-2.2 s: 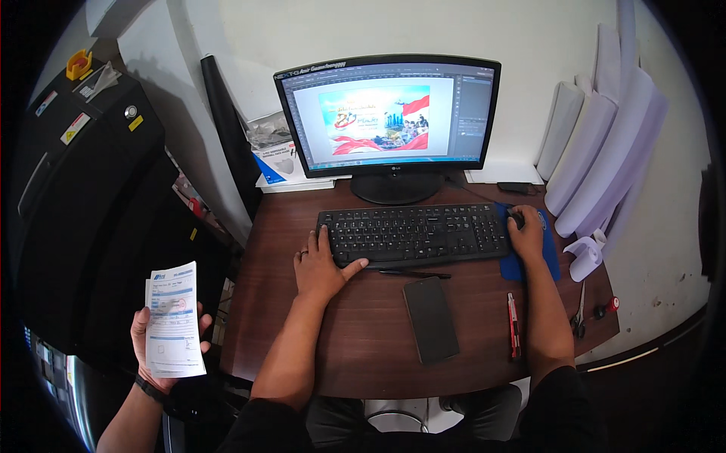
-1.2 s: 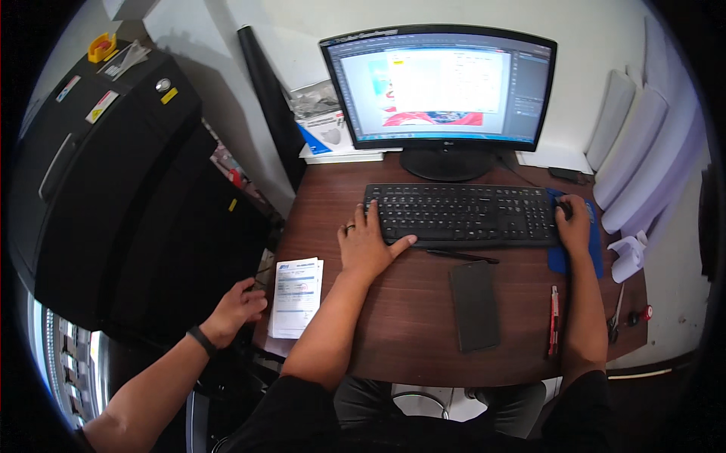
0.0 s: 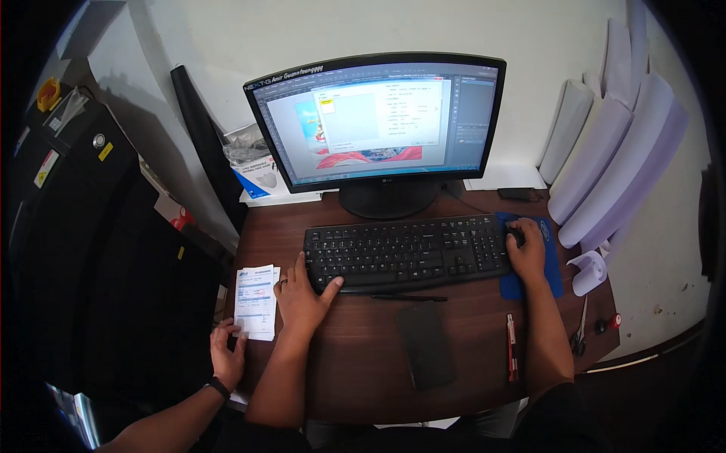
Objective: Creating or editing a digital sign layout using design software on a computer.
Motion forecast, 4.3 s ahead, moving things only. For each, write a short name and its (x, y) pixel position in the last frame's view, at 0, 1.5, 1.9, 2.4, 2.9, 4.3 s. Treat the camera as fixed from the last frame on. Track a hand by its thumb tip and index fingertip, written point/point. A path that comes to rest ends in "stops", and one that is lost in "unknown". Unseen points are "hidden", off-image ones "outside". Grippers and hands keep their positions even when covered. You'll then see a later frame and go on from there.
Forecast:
left hand: (342, 281)/(300, 255) (337, 266)/(304, 247) (339, 266)/(305, 246) (339, 264)/(305, 245) (354, 279)/(310, 245) (353, 283)/(310, 248)

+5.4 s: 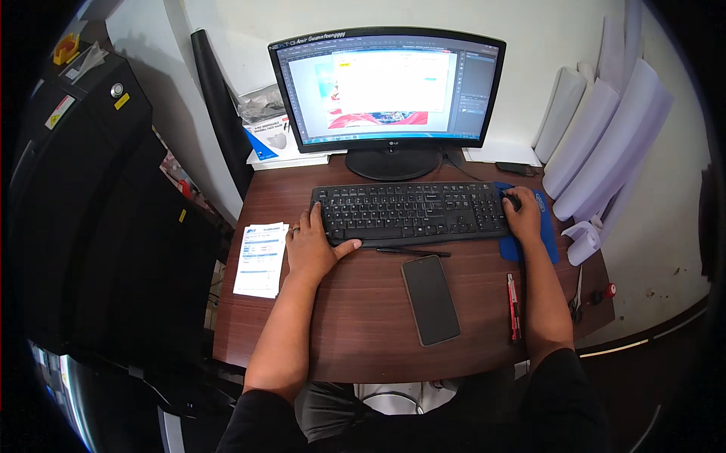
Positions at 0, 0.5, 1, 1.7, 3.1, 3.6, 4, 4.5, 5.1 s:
right hand: (507, 201)/(510, 193) (507, 201)/(510, 193) (508, 202)/(511, 192) (506, 202)/(510, 194) (517, 217)/(505, 204) (509, 200)/(515, 187) stops

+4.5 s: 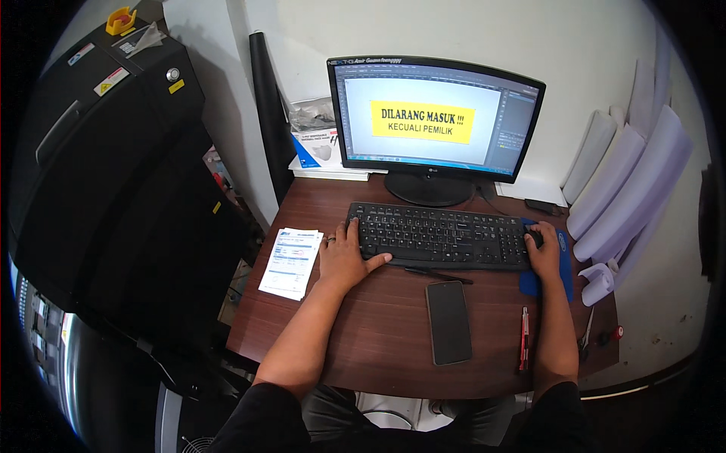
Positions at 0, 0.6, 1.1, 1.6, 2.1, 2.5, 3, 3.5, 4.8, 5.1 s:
left hand: (388, 258)/(350, 219) (389, 258)/(350, 219) (390, 259)/(351, 219) (389, 259)/(351, 219) (355, 243)/(341, 213) (347, 242)/(345, 210) (368, 233)/(347, 213) (368, 234)/(346, 213) (369, 235)/(346, 213) (378, 247)/(346, 214)

